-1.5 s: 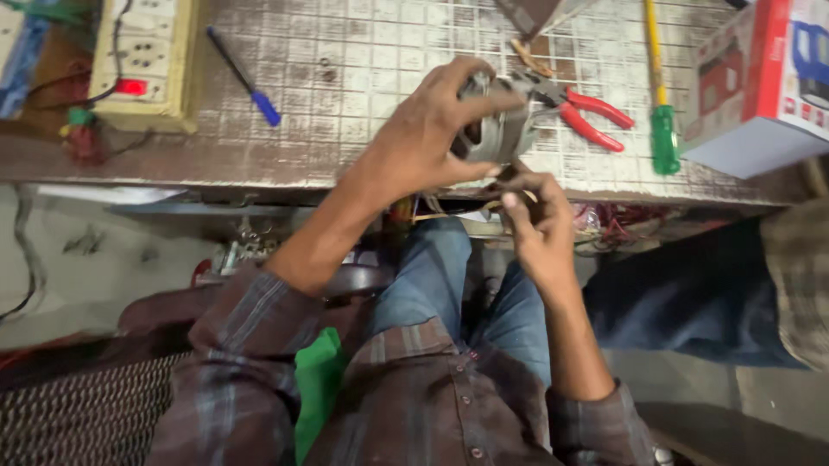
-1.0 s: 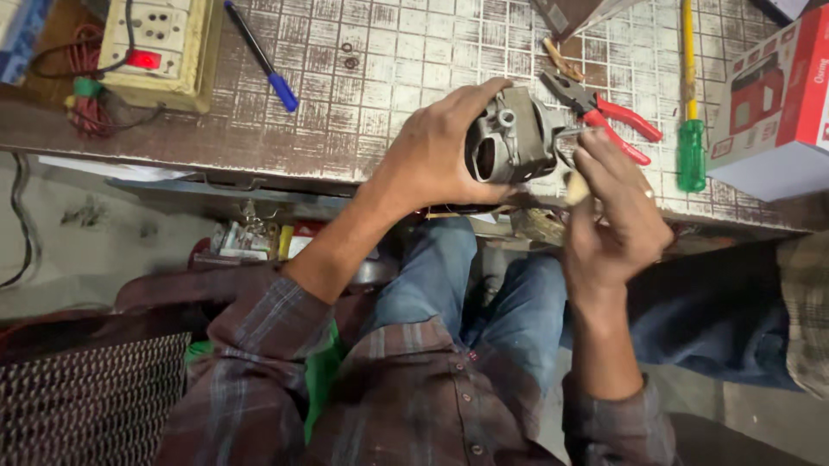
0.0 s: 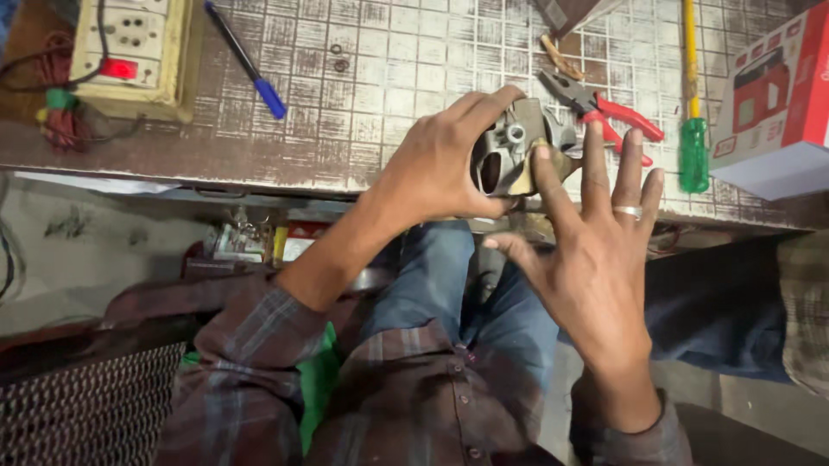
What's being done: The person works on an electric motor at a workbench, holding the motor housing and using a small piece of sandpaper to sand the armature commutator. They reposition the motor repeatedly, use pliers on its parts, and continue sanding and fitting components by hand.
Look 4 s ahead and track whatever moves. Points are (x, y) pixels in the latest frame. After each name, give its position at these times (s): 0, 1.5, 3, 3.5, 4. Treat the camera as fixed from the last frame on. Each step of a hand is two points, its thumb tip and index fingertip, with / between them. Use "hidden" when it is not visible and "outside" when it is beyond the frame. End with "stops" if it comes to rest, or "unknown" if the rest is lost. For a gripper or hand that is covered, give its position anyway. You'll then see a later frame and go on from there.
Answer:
metal electric motor: (521, 148) (524, 137) (530, 133) (522, 137) (520, 129)
small reddish-brown sandpaper piece: (549, 166) (577, 219) hidden (630, 199) hidden
left hand: (507, 204)/(517, 81) (504, 238)/(516, 80) (519, 189)/(513, 81) (509, 214)/(486, 42) (531, 198)/(503, 81)
right hand: (473, 223)/(535, 114) (576, 228)/(576, 214) (575, 191)/(585, 139) (626, 190)/(650, 169) (557, 159)/(527, 150)

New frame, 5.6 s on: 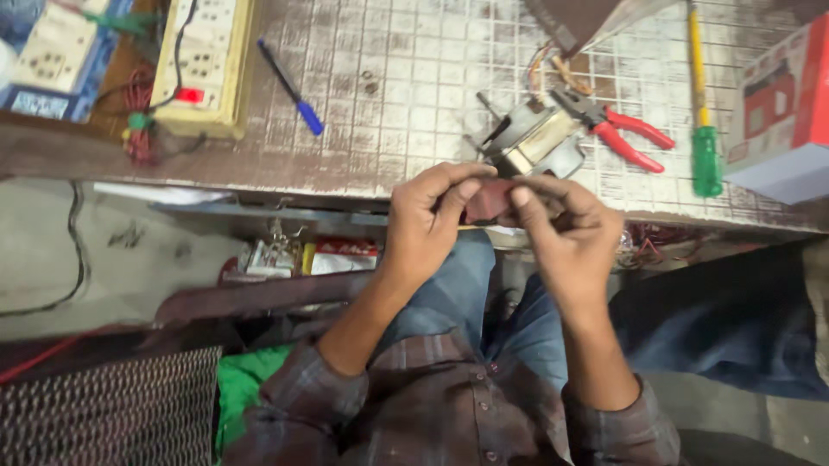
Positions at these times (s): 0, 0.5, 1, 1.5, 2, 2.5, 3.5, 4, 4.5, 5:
small reddish-brown sandpaper piece: (490, 201) (395, 139) (327, 97) stops
small dark washer: (367, 75) (367, 75) (367, 75) (367, 75) (367, 75) (367, 75) (398, 94) hidden hidden hidden
left hand: (485, 189)/(488, 171) (383, 141)/(395, 133) (312, 57)/(304, 51) (374, 86)/(380, 56) (373, 82)/(381, 72) (380, 83)/(385, 71) (377, 98)/(378, 78) (383, 95)/(386, 82) (375, 99)/(376, 90) (443, 266)/(447, 254)
right hand: (521, 194)/(522, 182) (603, 225)/(565, 228) (671, 190)/(642, 205) (590, 216)/(599, 208) (588, 212)/(599, 205) (588, 212)/(596, 206) (588, 212)/(596, 207) (579, 215)/(590, 201) (557, 268)/(557, 252) (496, 287)/(475, 282)

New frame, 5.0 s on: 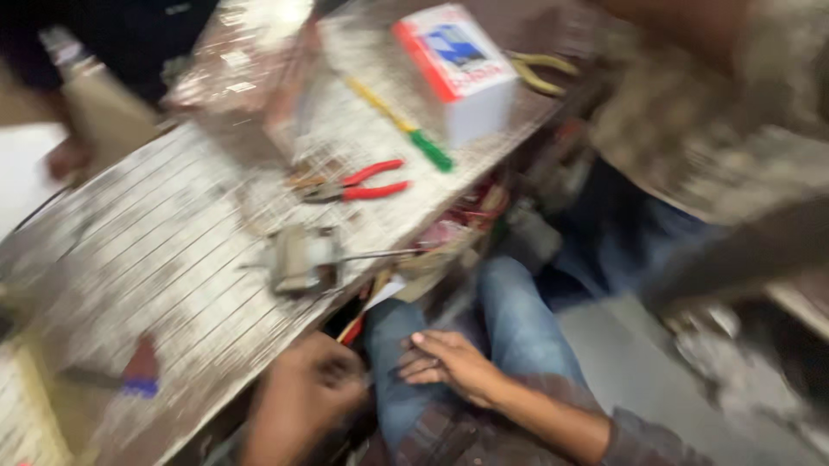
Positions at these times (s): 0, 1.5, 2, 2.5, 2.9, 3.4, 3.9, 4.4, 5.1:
metal electric motor: (301, 259) (301, 259) (301, 259) (301, 259) (301, 259) (301, 259) (323, 247) stops
right hand: (422, 340)/(408, 349) outside outside outside (558, 298)/(553, 289) (423, 250)/(422, 235) (408, 228)/(404, 218) (398, 223)/(400, 219) (406, 228)/(395, 218)

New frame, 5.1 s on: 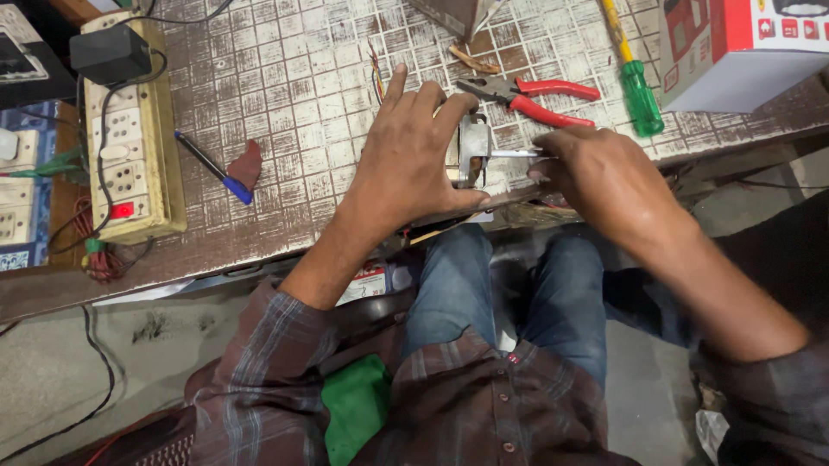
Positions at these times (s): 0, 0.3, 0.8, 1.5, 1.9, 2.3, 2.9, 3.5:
metal electric motor: (461, 149) (463, 147) (463, 146) (462, 146) (462, 147) (461, 145) (460, 145) (480, 142)
right hand: (551, 171)/(546, 154) (553, 162)/(550, 154) (547, 173)/(553, 159) (551, 160)/(548, 149) (544, 160)/(550, 149) (544, 160)/(550, 150) (549, 168)/(546, 154) (544, 156)/(545, 151)

